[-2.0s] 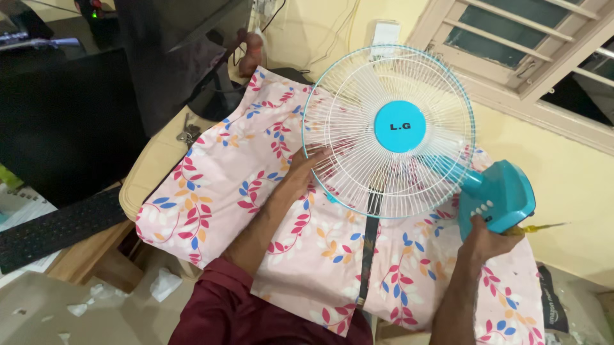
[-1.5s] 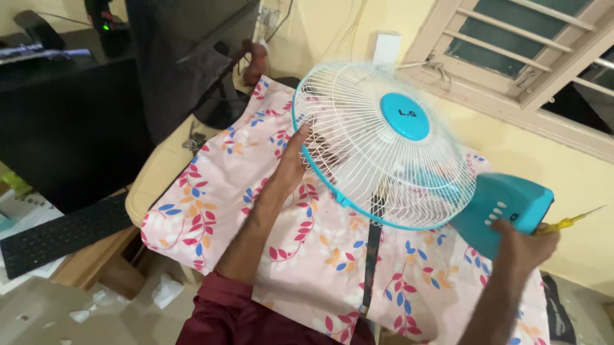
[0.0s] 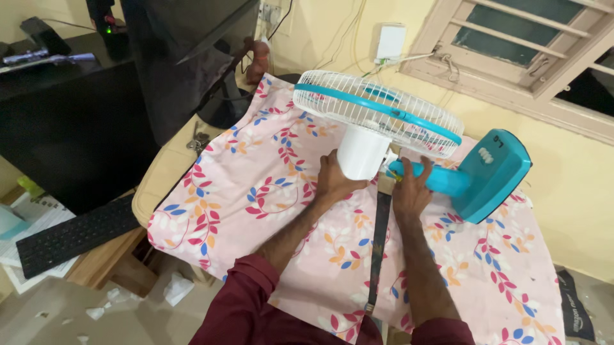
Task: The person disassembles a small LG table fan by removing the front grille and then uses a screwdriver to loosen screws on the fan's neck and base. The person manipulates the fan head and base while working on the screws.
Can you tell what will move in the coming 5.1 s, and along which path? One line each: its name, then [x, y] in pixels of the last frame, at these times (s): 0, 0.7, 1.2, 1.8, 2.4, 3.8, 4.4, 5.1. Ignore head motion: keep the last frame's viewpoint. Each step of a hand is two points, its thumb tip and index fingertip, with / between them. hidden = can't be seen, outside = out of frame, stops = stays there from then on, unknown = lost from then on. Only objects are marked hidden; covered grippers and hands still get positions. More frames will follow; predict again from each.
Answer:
turquoise and white table fan: [382, 151] [400, 151] [408, 144] [390, 142] [396, 140] stops
yellow-handled screwdriver: [397, 178] [411, 185] [429, 165] [417, 138] hidden hidden [420, 152] [421, 151]
left hand: [366, 184]/[342, 151] [399, 181]/[358, 135] [378, 143]/[415, 109] [369, 146]/[363, 90] [394, 159]/[397, 109] [377, 158]/[407, 115] [383, 155]/[405, 125] [382, 154]/[407, 126]
right hand: [400, 183]/[404, 158] [406, 177]/[421, 161] [417, 171]/[432, 150] [418, 151]/[419, 133] [431, 154]/[443, 134] [427, 155]/[427, 130] [411, 161]/[424, 153] [410, 149]/[413, 157]

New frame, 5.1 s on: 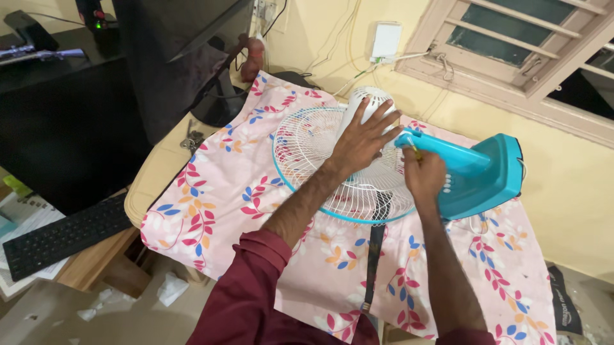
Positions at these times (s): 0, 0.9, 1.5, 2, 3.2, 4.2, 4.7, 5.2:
yellow-handled screwdriver: [415, 150] [404, 151] [406, 171] [401, 169] [400, 161] [403, 157] [407, 169] [406, 167]
left hand: [377, 154]/[402, 126] [379, 150]/[403, 125] [390, 153]/[399, 126] [396, 143]/[395, 127] [396, 140]/[396, 130] [394, 134]/[394, 133] [403, 146]/[392, 134] [404, 144]/[400, 132]
right hand: [405, 149]/[408, 156] [403, 153]/[414, 153] [400, 180]/[412, 173] [398, 173]/[403, 173] [397, 162]/[399, 176] [399, 161]/[404, 167] [400, 164]/[411, 168] [403, 170]/[410, 163]

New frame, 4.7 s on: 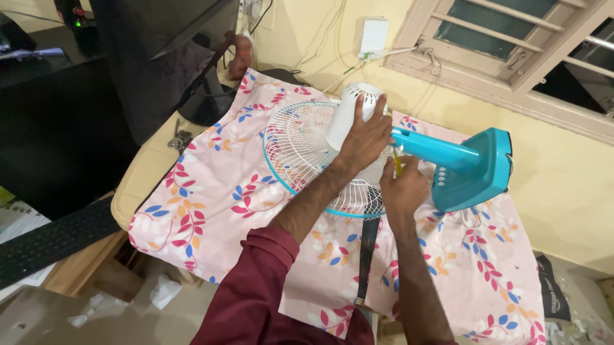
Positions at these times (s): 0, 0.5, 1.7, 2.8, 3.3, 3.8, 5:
yellow-handled screwdriver: [397, 164] [396, 162] [517, 182] [510, 171] [504, 185] [441, 171] [454, 173]
left hand: [393, 141]/[382, 129] [394, 139]/[390, 127] [385, 133]/[400, 118] [370, 145]/[401, 122] [383, 136]/[399, 127] [377, 136]/[399, 119] [339, 96]/[338, 92]
right hand: [391, 158]/[401, 162] [393, 164]/[400, 158] [473, 176]/[507, 185] [465, 178]/[507, 178] [456, 176]/[509, 186] [416, 159]/[425, 168] [433, 154]/[440, 167]

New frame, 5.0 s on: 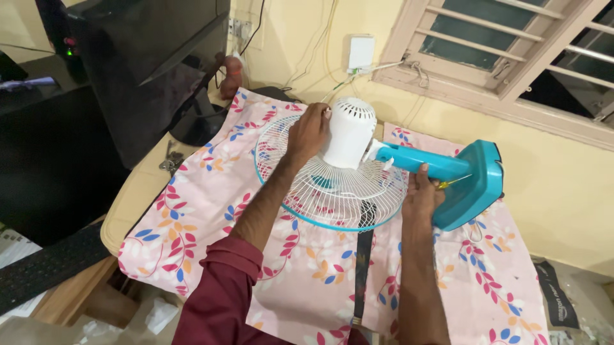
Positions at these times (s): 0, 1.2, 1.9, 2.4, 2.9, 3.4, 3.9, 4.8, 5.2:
yellow-handled screwdriver: [446, 184] [447, 185] [449, 183] [449, 180] [444, 173] [400, 176] [401, 178] [415, 174] [384, 185]
left hand: [327, 113]/[326, 109] [328, 110]/[325, 114] [350, 160]/[325, 112] [341, 165]/[325, 139] [373, 145]/[382, 134] [371, 142]/[372, 139] [372, 166]/[376, 145] [377, 149]/[379, 138] [379, 150]/[377, 146]
right hand: [424, 166]/[432, 179] [428, 162]/[433, 164] [426, 159]/[431, 162] [424, 156]/[429, 162] [421, 158]/[423, 161] [398, 179]/[395, 184] [407, 171]/[398, 175] [418, 162]/[411, 168] [380, 184]/[385, 185]

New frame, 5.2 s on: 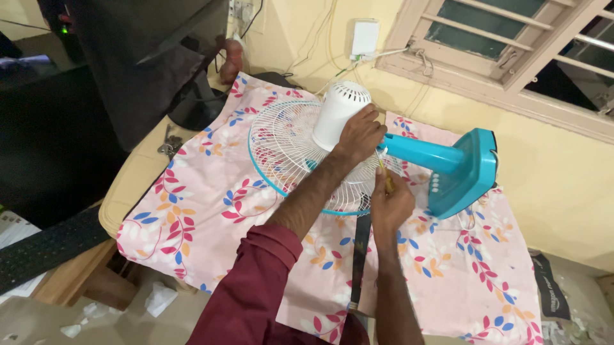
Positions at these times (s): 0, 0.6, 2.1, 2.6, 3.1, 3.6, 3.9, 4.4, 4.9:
yellow-handled screwdriver: [385, 173] [380, 171] [377, 167] [433, 189] hidden hidden hidden hidden hidden
left hand: [381, 138]/[379, 134] [379, 141]/[374, 137] [378, 138]/[375, 136] [382, 139]/[378, 138] [368, 128]/[391, 102] [366, 130]/[389, 102] [377, 120]/[390, 102] [381, 118]/[394, 100] [381, 133]/[400, 123]
right hand: [381, 172]/[386, 174] [378, 177]/[386, 171] [372, 168]/[380, 175] [421, 176]/[422, 179] [430, 132]/[444, 141] [428, 120]/[445, 125] [425, 116]/[441, 121] [424, 113]/[441, 112] [433, 140]/[443, 145]

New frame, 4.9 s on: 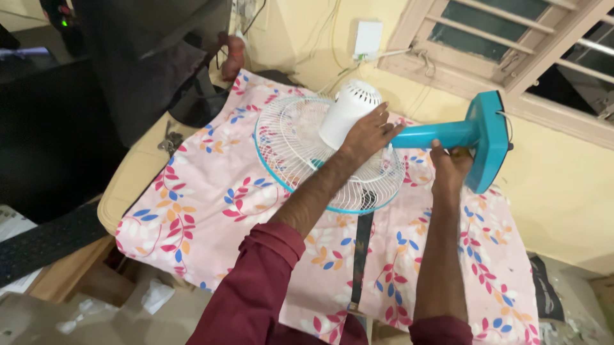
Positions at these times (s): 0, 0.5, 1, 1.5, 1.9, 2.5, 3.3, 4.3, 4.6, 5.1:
turquoise and white table fan: [372, 136] [373, 140] [372, 139] [365, 135] [370, 139] [364, 138] [360, 131] stops
yellow-handled screwdriver: hidden hidden [455, 169] [454, 151] [456, 154] hidden hidden hidden [390, 173] [376, 162]
left hand: [382, 135]/[401, 126] [384, 139]/[406, 135] [381, 136]/[408, 130] [356, 154]/[364, 125] [375, 139]/[379, 129] [367, 141]/[371, 134] [362, 133]/[373, 116] [373, 134]/[372, 126] [373, 131]/[374, 129] [371, 133]/[372, 131]
right hand: [434, 144]/[444, 149] [432, 161]/[440, 167] [448, 143]/[440, 143] [445, 131]/[452, 140] [449, 137]/[433, 149] [458, 142]/[442, 151] [451, 108]/[453, 116] [447, 128]/[436, 137] [394, 176]/[392, 171] [372, 168]/[379, 167]

